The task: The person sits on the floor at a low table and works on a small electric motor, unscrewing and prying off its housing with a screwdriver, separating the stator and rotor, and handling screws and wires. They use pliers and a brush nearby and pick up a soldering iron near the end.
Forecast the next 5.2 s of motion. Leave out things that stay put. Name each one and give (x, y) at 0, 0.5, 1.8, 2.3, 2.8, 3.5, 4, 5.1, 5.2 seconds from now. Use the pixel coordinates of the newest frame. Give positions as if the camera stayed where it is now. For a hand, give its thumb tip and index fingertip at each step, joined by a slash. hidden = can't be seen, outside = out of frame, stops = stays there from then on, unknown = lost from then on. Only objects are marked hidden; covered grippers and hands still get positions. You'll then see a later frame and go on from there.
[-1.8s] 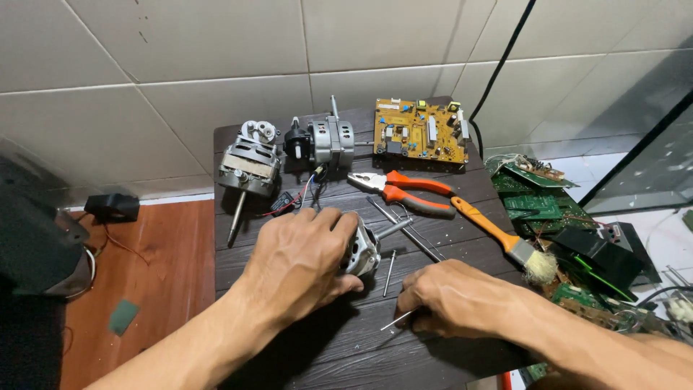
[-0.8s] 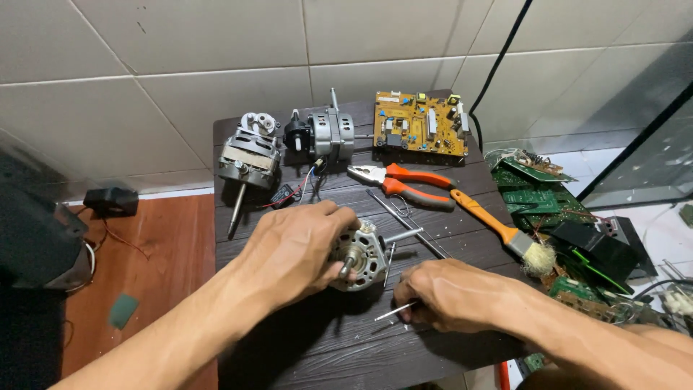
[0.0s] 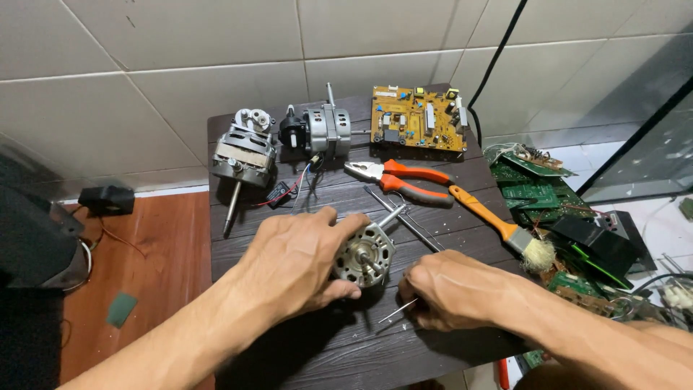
small silver electric motor with copper windings: (362, 256) (354, 257) (351, 262) (344, 261) (335, 267) (359, 289) (355, 289) (354, 277) (356, 277)
small red-handled screwdriver: (405, 307) (405, 311) (426, 244) (426, 250) (420, 255) (410, 257) (421, 247) (405, 232) (408, 238)
left hand: (353, 293)/(357, 217) (345, 295)/(335, 229) (331, 307)/(351, 222) (333, 315)/(327, 236) (333, 309)/(304, 244) (333, 328)/(328, 288) (319, 326)/(350, 255) (347, 330)/(355, 223) (355, 338)/(361, 225)
right hand: (428, 321)/(421, 312) (428, 328)/(422, 315) (438, 254)/(427, 245) (440, 255)/(434, 256) (429, 263)/(432, 258) (426, 263)/(421, 256) (439, 254)/(424, 248) (422, 242)/(403, 233) (423, 246)/(419, 244)

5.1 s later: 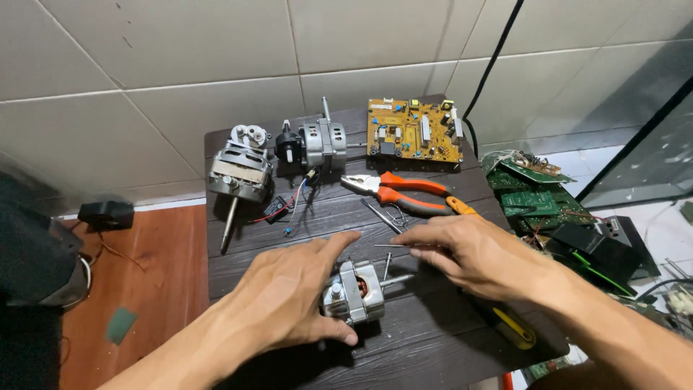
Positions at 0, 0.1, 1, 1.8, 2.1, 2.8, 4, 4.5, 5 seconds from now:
small silver electric motor with copper windings: (353, 292) (354, 293) (346, 259) (349, 257) (352, 259) (351, 273) (347, 278) (355, 277) (351, 273)
small red-handled screwdriver: (403, 246) (406, 253) (435, 246) (432, 243) (456, 259) (448, 226) (396, 285) (398, 276) (428, 237)
left hand: (346, 346)/(353, 238) (355, 355)/(359, 240) (360, 296)/(344, 226) (362, 293)/(343, 220) (361, 298)/(348, 222) (341, 315)/(368, 239) (332, 320)/(363, 242) (343, 320)/(362, 241) (346, 324)/(364, 233)
right hand: (420, 256)/(401, 247) (421, 260)/(417, 258) (431, 260)/(414, 250) (421, 257)/(406, 233) (435, 264)/(423, 265) (416, 233)/(433, 247) (409, 284)/(409, 286) (408, 280)/(410, 275) (420, 247)/(412, 224)

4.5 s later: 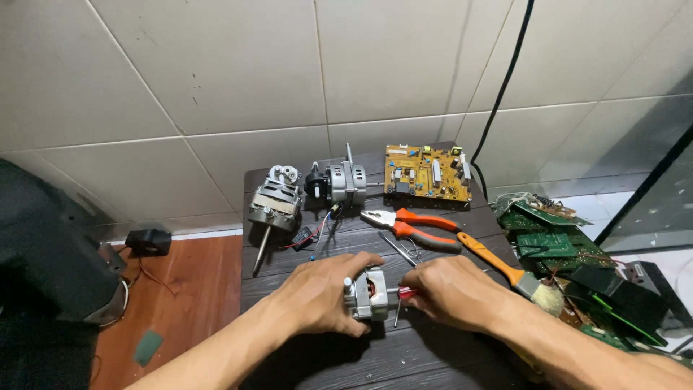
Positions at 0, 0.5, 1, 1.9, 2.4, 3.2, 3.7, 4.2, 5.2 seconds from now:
small silver electric motor with copper windings: (369, 295) (366, 290) (363, 296) (352, 299) (352, 299) (348, 284) (351, 286) (347, 280) (347, 280)
small red-handled screwdriver: (407, 292) (432, 257) (424, 300) stops
small piece of thin bent wire: (409, 248) (409, 248) (409, 248) (409, 248) (409, 248) (411, 242) (457, 239) (501, 278) (418, 357)
left hand: (358, 331)/(376, 261) (360, 334)/(378, 255) (356, 339)/(360, 257) (292, 322)/(270, 297) (306, 333)/(264, 297) (379, 318)/(331, 251) (386, 321)/(336, 254) (392, 316)/(330, 256) (352, 319)/(361, 305)
right hand: (417, 300)/(419, 295) (427, 267)/(421, 248) (477, 265)/(469, 258) unknown

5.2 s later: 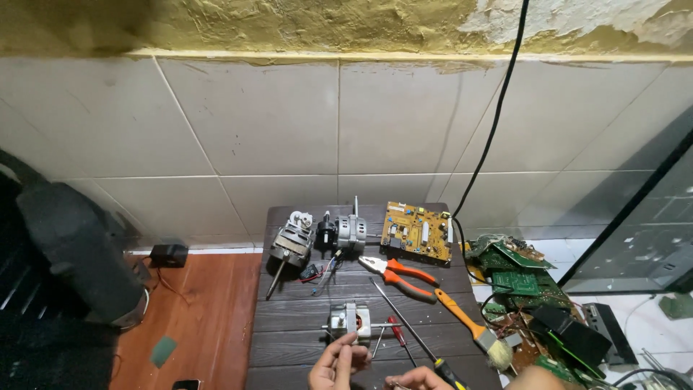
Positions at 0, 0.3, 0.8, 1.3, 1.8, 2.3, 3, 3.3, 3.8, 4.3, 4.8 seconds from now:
small piece of thin bent wire: (396, 385) (391, 374) (381, 353) (348, 314) (343, 306) (342, 321) (341, 323) (341, 328) (348, 326) (349, 321) (344, 316)
left hand: (346, 349)/(355, 337) (351, 348)/(364, 341) (374, 366)/(376, 362) (337, 332)/(337, 324) (326, 321)/(327, 314) (331, 338)/(330, 324) (340, 348)/(339, 326) (338, 345)/(336, 329) (344, 340)/(335, 327) (332, 330)/(331, 324) (332, 326)/(338, 319)
right hand: (403, 389)/(401, 383) (395, 387)/(390, 376) (388, 359)/(389, 355) (356, 321)/(354, 320) (353, 312)/(353, 311) (352, 329)/(352, 326) (347, 336)/(344, 328) (346, 339)/(343, 330) (350, 352)/(347, 336) (367, 337)/(358, 333) (365, 333)/(349, 319)

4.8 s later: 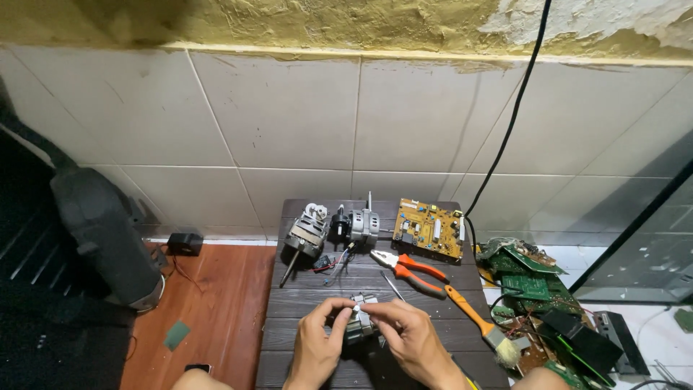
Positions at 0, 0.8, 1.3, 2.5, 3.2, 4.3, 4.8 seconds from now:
small silver electric motor with copper windings: (362, 319) (362, 319) (362, 319) (367, 319) (369, 300) stops
smartphone: (198, 368) (198, 368) (198, 368) (198, 368) (198, 368) (188, 384) (197, 381)
small piece of thin bent wire: (357, 308) (357, 309) (358, 313) hidden hidden (430, 316) hidden
left hand: (347, 315)/(353, 309) (355, 324)/(349, 311) (354, 322)/(351, 311) (368, 352)/(357, 299) (169, 364)/(176, 365) (205, 384)/(178, 369) (175, 378)/(144, 367)
right hand: (379, 324)/(363, 309) (381, 329)/(361, 314) (374, 333)/(364, 317) (410, 316)/(407, 299) (478, 324)/(490, 312) (470, 327)/(478, 317) (479, 329)/(488, 320)

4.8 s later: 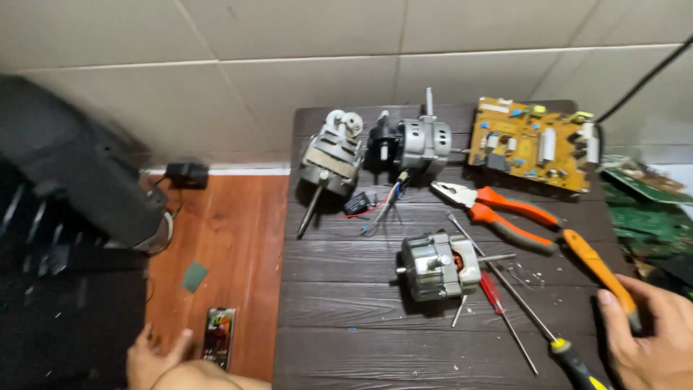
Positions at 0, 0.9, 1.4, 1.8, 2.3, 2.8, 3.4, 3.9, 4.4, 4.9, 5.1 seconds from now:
small silver electric motor with copper windings: (439, 266) (439, 266) (432, 283) (435, 312) (428, 318) (428, 314) (415, 296) (409, 295) (416, 294) stops
orange-handled paintbrush: (615, 287) (662, 307) outside outside outside outside outside outside outside outside outside
left hand: (186, 343)/(148, 332) (356, 334)/(313, 282) (454, 329)/(412, 256) (444, 337)/(422, 282) (443, 344)/(427, 280) (452, 344)/(428, 286) (442, 332)/(394, 279) (422, 314)/(383, 261) (449, 330)/(394, 261) (443, 329)/(399, 260) (442, 332)/(400, 262)
right hand: (606, 298)/(624, 285) (647, 319)/(669, 305) (598, 356)/(634, 347) outside outside outside outside/(489, 388) outside/(568, 362) (630, 299)/(629, 309) (534, 357)/(536, 344) (484, 352)/(483, 339)

